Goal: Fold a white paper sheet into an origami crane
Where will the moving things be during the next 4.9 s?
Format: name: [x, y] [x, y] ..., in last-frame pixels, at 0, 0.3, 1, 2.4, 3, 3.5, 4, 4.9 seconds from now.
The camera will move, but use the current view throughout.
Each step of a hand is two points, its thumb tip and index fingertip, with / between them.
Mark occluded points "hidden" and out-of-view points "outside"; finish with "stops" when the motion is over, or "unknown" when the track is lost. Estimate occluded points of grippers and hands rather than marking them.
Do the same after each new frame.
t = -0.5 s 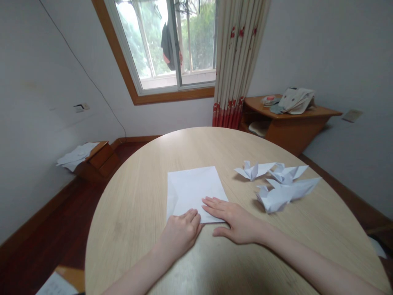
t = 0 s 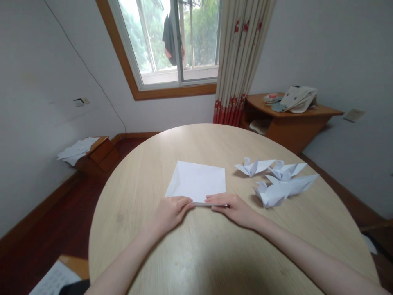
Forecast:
white paper sheet: [196, 183] [200, 185] [203, 186] [203, 185] [208, 185] [210, 186] stops
left hand: [193, 203]/[193, 208] [194, 203]/[191, 210] [188, 207]/[181, 212] [203, 212]/[195, 215] [197, 215]/[193, 216] [199, 213]/[196, 219] [202, 215]/[195, 218] [195, 220]/[185, 215]
right hand: [211, 207]/[203, 204] [215, 196]/[219, 204] [220, 190]/[219, 180] [210, 205]/[200, 196] [216, 206]/[202, 199] [209, 202]/[208, 203] stops

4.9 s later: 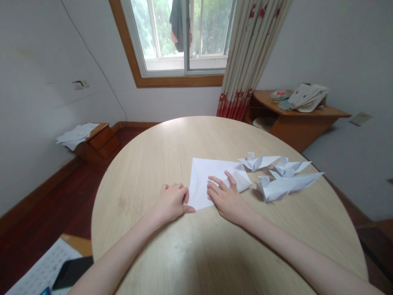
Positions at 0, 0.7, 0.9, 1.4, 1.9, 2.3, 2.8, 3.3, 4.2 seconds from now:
white paper sheet: [213, 179] [213, 180] [210, 179] [202, 177] [199, 177] [198, 176] [196, 181] stops
left hand: [196, 209]/[185, 204] [199, 205]/[189, 201] [203, 209]/[191, 205] [208, 209]/[193, 209] [207, 210]/[194, 209] [207, 208]/[194, 208] [209, 218]/[197, 212] [206, 211]/[207, 202] [203, 205]/[206, 204]
right hand: [210, 194]/[209, 196] [209, 194]/[209, 197] [209, 194]/[210, 197] [211, 198]/[213, 199] [207, 203]/[215, 208] [210, 197]/[217, 202] [211, 201]/[217, 207] [213, 197]/[220, 205] [214, 197]/[221, 205]

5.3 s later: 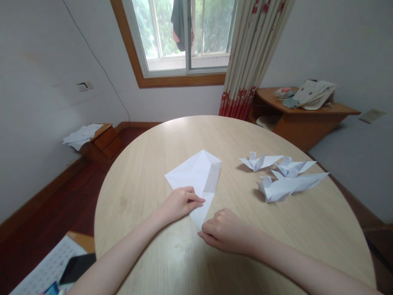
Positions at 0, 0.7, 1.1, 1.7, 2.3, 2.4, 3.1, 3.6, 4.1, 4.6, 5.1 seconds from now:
white paper sheet: [197, 181] [197, 180] [196, 180] [200, 181] [203, 181] [203, 180] [200, 176] [188, 184] [188, 222] stops
left hand: [201, 203]/[205, 203] [200, 204]/[206, 203] [200, 204]/[205, 203] [198, 197]/[201, 193] [197, 196]/[199, 190] [201, 203]/[201, 193] [202, 203]/[205, 200] [195, 189]/[194, 197] [205, 221]/[197, 225] [207, 202]/[201, 216] [208, 203]/[207, 216]
right hand: [202, 232]/[213, 237] [211, 201]/[210, 203] [213, 193]/[202, 185] [219, 190]/[213, 192] [223, 201]/[211, 197] [223, 200]/[211, 198] [218, 193]/[212, 196] [218, 184]/[218, 191] [218, 189]/[218, 197] [213, 199]/[215, 205] [212, 202]/[214, 205]

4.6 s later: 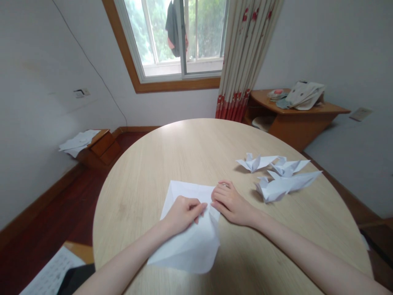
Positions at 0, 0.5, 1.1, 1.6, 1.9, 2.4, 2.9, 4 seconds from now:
white paper sheet: [187, 228] [186, 225] [186, 230] [192, 245] stops
left hand: [206, 204]/[201, 219] [208, 206]/[207, 219] [205, 218]/[209, 216] [208, 225]/[215, 226] [209, 223]/[217, 221] [210, 223]/[217, 221] [210, 223]/[218, 220] [211, 223]/[215, 217]
right hand: [212, 202]/[215, 207] [211, 204]/[214, 207] [211, 201]/[213, 204] [212, 202]/[213, 206] [211, 202]/[213, 206] [214, 196]/[210, 199] [218, 187]/[214, 188] [219, 186]/[216, 187]

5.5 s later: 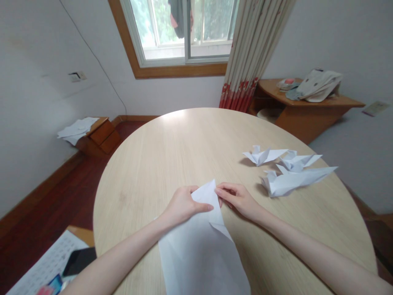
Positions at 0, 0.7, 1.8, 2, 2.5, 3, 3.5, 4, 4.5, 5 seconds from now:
white paper sheet: [198, 243] [196, 247] [194, 249] [193, 249] [192, 250] [193, 252] stops
left hand: [213, 209]/[207, 201] [215, 213]/[208, 215] [215, 217]/[204, 217] [215, 219]/[205, 218] [215, 219]/[204, 219] [215, 219]/[205, 218] [215, 219]/[205, 218] [218, 220]/[205, 219] stops
right hand: [214, 190]/[217, 201] [215, 190]/[213, 195] [217, 192]/[217, 197] [218, 191]/[215, 198] [216, 195]/[216, 201] [218, 198]/[222, 205] [215, 198]/[227, 212] [214, 202]/[224, 209] [214, 200]/[222, 207] [215, 200]/[223, 205]

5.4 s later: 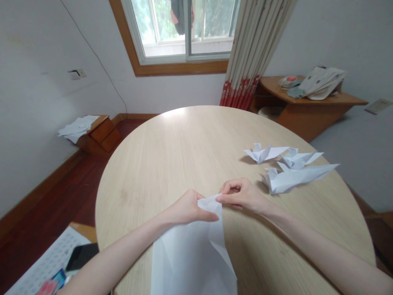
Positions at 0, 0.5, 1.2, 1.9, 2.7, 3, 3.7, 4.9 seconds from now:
white paper sheet: [193, 250] [193, 251] [193, 248] [196, 242] [201, 232] [200, 231] [193, 210] [187, 195]
left hand: [218, 220]/[205, 217] [218, 221]/[204, 218] [217, 216]/[207, 214] [213, 205]/[209, 204] [206, 187]/[202, 190] [204, 184]/[203, 185] [203, 189]/[216, 198] [199, 187]/[203, 195]
right hand: [215, 199]/[224, 201] [215, 196]/[224, 202] [215, 189]/[222, 199] [214, 191]/[217, 200] [211, 200]/[220, 206] [211, 197]/[218, 205] [215, 184]/[219, 194] [217, 193]/[207, 195]

